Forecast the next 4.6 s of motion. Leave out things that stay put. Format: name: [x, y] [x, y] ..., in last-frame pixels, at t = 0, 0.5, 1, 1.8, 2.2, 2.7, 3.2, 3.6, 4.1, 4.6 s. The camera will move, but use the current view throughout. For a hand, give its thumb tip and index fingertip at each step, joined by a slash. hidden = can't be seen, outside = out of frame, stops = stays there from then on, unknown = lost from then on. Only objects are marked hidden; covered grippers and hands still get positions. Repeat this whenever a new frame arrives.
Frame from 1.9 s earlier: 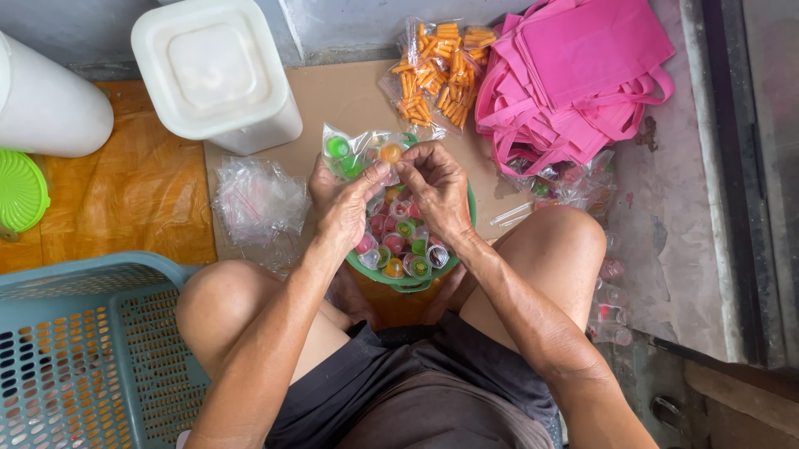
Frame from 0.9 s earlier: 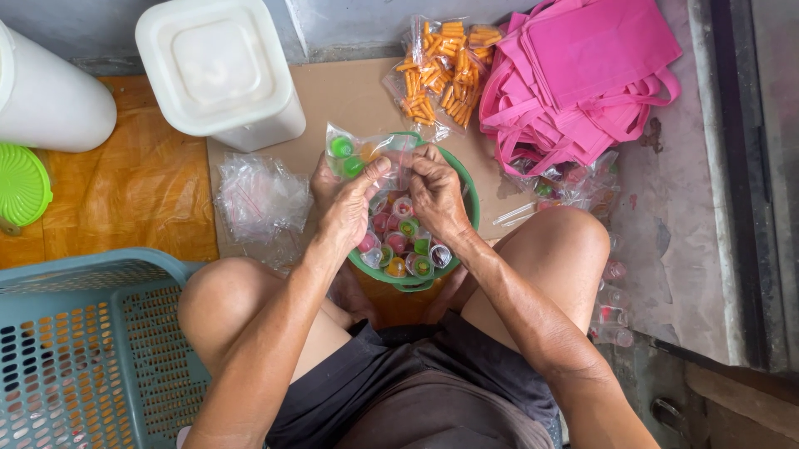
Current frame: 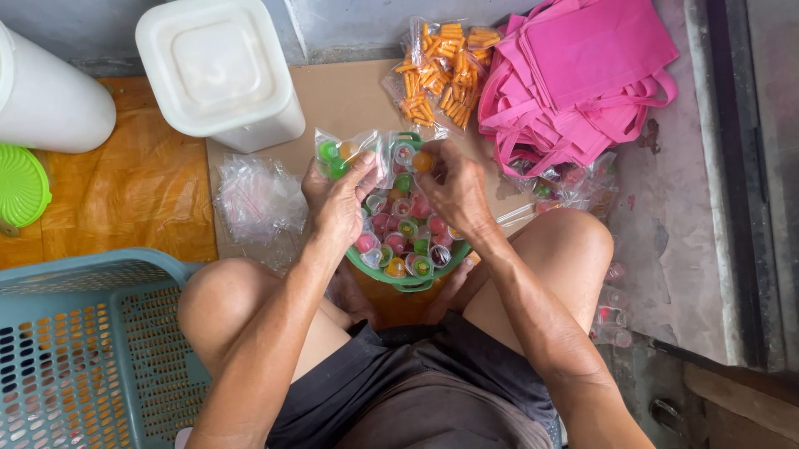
clear zip bag with green and orange jellies: [350, 155] [359, 155] [363, 154] [369, 152] [398, 179] stops
orange jelly cup: [348, 150] [357, 151] [360, 150] [369, 146] [392, 189] hidden hidden hidden hidden hidden
orange jelly cup: [424, 161] [385, 167] [375, 164] [384, 165] [413, 177] hidden hidden hidden hidden hidden
left hand: [373, 157]/[347, 149] [386, 160]/[357, 150] [396, 169]/[356, 147] [356, 143]/[350, 144] [402, 165]/[400, 166] [391, 154]/[392, 156] [390, 155]/[395, 166] [389, 159]/[396, 169] [400, 164]/[402, 163] [384, 161]/[383, 157]
right hand: [420, 178]/[421, 151] [398, 170]/[394, 155] [401, 175]/[398, 170] [406, 165]/[402, 173] [422, 159]/[425, 158] [430, 149]/[441, 135] [424, 151]/[437, 139] [413, 158]/[431, 143] [410, 162]/[430, 146] [407, 162]/[424, 148]

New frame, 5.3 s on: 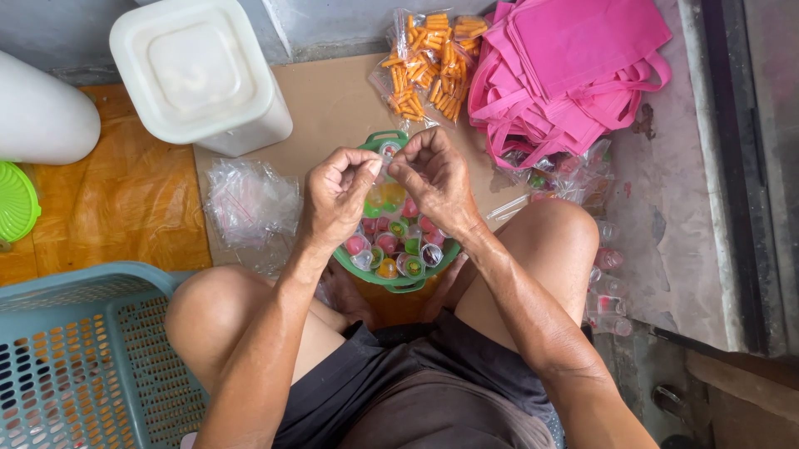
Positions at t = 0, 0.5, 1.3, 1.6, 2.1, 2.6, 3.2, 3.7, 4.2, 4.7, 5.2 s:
clear zip bag with green and orange jellies: [386, 190] [389, 191] [389, 193] [389, 195] [388, 193] [397, 183] [398, 177] [388, 192] [370, 184] [381, 179] [653, 107]
left hand: [376, 167]/[380, 160] [389, 174]/[375, 143] [383, 176]/[372, 149] [382, 178]/[375, 156] [384, 177]/[375, 153] [370, 173]/[357, 138] [375, 166]/[366, 138] [380, 175]/[376, 151] [354, 154]/[345, 141] [357, 143]/[351, 133] [358, 135]/[350, 124]
right hand: [393, 168]/[406, 153] [396, 167]/[411, 154] [395, 168]/[407, 153] [401, 167]/[415, 151] [409, 162]/[416, 145] [417, 160]/[433, 148] [421, 153]/[439, 143] [389, 174]/[405, 157] [401, 176]/[414, 164] [384, 197]/[390, 169] [653, 104]/[655, 111]

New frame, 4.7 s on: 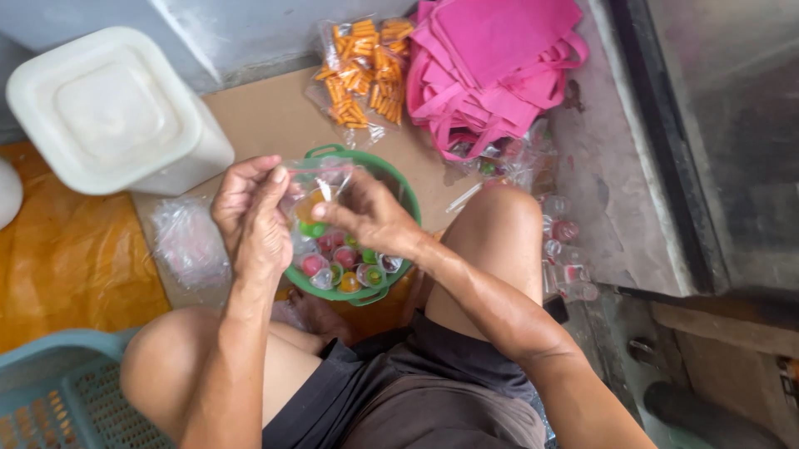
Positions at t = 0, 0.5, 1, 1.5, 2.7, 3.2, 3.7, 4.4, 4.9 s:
clear zip bag with green and orange jellies: [315, 200] [556, 96] [486, 160] [463, 178] stops
clear zip bag: hidden hidden hidden hidden [187, 242] [158, 247] [179, 181] [275, 186] [291, 197]
left hand: [278, 169]/[271, 160] [278, 161]/[269, 151] [257, 161]/[246, 152] [135, 207]/[136, 198] [197, 257]/[178, 255] [147, 249]/[166, 250] [168, 179]/[136, 184] [298, 169]/[282, 176] [302, 184]/[297, 166]
right hand: [313, 220]/[315, 191] [556, 93]/[561, 98] [501, 151]/[521, 173] [518, 146]/[523, 131] [438, 191]/[449, 159] [435, 194]/[447, 163] [323, 217]/[313, 205] [329, 172]/[324, 169] [310, 212]/[319, 197]

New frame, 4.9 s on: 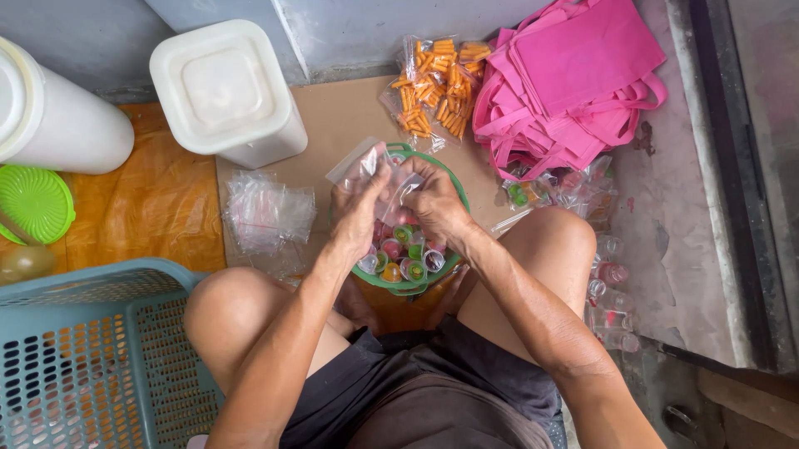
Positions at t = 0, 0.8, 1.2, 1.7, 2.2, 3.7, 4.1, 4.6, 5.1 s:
clear zip bag: [372, 177] [317, 150] [316, 152] [344, 150] [355, 157] [327, 149] [322, 148] stops
white jelly cup: hidden hidden hidden [380, 168] [357, 152] [314, 154] [309, 153] stops
left hand: [387, 166]/[381, 151] [309, 145]/[320, 138] [335, 151]/[328, 149] [369, 159]/[360, 153] [389, 165]/[366, 148] [351, 144]/[338, 136] [346, 142]/[338, 135] stops
right hand: [386, 194]/[396, 182] [377, 198]/[375, 194] [379, 226]/[371, 211] [385, 182]/[386, 163] [394, 169]/[393, 167] [361, 249]/[360, 245] [367, 226]/[365, 220] [352, 237]/[358, 230] [379, 208]/[368, 204]

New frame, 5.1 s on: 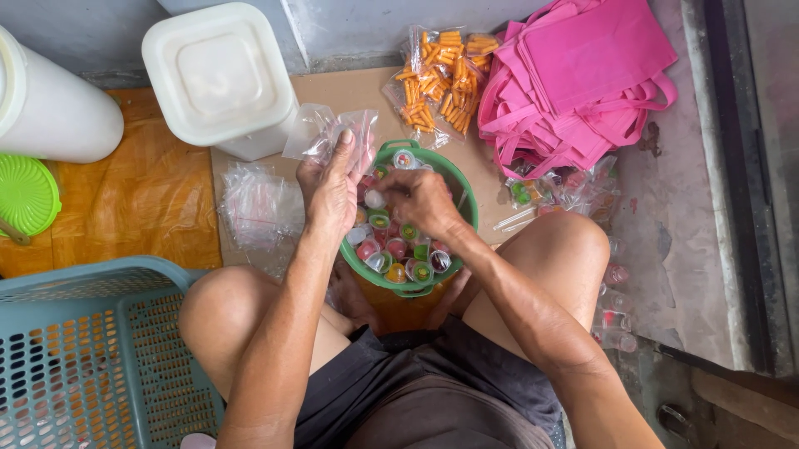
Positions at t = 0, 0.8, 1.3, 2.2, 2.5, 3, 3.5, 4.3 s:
clear zip bag: [331, 137] [357, 141] [368, 140] [364, 142] [362, 146] [357, 157] [354, 153] [368, 157]
white jelly cup: [317, 143] [343, 157] [356, 152] hidden hidden [348, 146] [348, 149] [347, 154]
white jelly cup: [375, 198] [369, 144] [367, 141] hidden hidden [360, 169] hidden hidden
left hand: [352, 132]/[346, 128] [390, 154]/[378, 144] [401, 158]/[384, 136] [362, 149]/[342, 127] [350, 142]/[339, 133] [358, 149]/[351, 139] [349, 148]/[349, 149] [366, 151]/[350, 144]
right hand: [388, 200]/[376, 195] [390, 176]/[389, 160] [397, 175]/[386, 173] [399, 173]/[389, 176] [393, 177]/[388, 184] [388, 182]/[387, 191] [386, 189]/[374, 160] [384, 165]/[384, 171]

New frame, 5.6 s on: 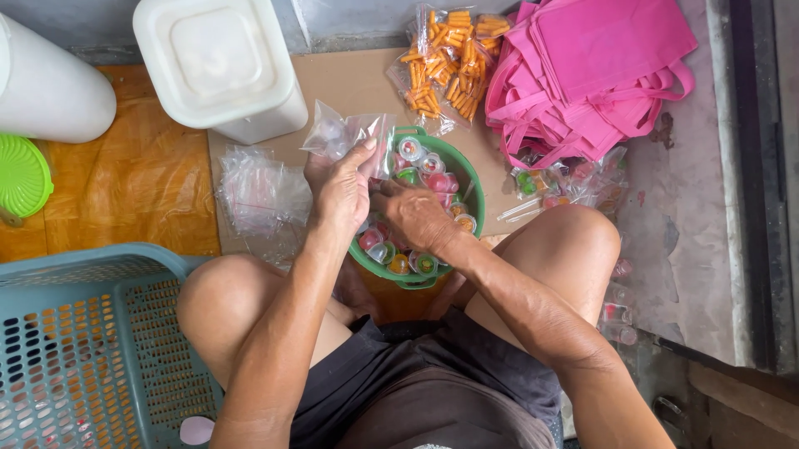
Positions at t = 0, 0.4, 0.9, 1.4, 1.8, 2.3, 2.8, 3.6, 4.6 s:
clear zip bag: [348, 137] [344, 137] [352, 143] [350, 139] [350, 138] [347, 137] [345, 136] [356, 142] [377, 138]
white jelly cup: [327, 132] [323, 132] [334, 140] [328, 133] [327, 131] [323, 130] [321, 129] [331, 134] [350, 132]
green jelly cup: hidden [417, 158] [389, 142] [362, 133] [362, 131] [356, 131] [355, 130] [367, 138] [381, 130]
green jelly cup: hidden hidden hidden hidden hidden hidden [400, 178] [385, 159] [390, 152]
left hand: [377, 140]/[341, 122] [367, 131]/[340, 122] [378, 140]/[352, 136] [380, 137]/[344, 131] [381, 134]/[345, 127] [376, 129]/[340, 125] [374, 128]/[339, 123] [386, 135]/[347, 129] [366, 138]/[371, 138]
right hand: [388, 213]/[374, 204] [413, 165]/[421, 148] [393, 154]/[395, 151] [409, 147]/[407, 137] [399, 184]/[406, 171] [399, 191]/[407, 171] [412, 175]/[408, 172] [406, 147]/[396, 156] [410, 158]/[400, 153]

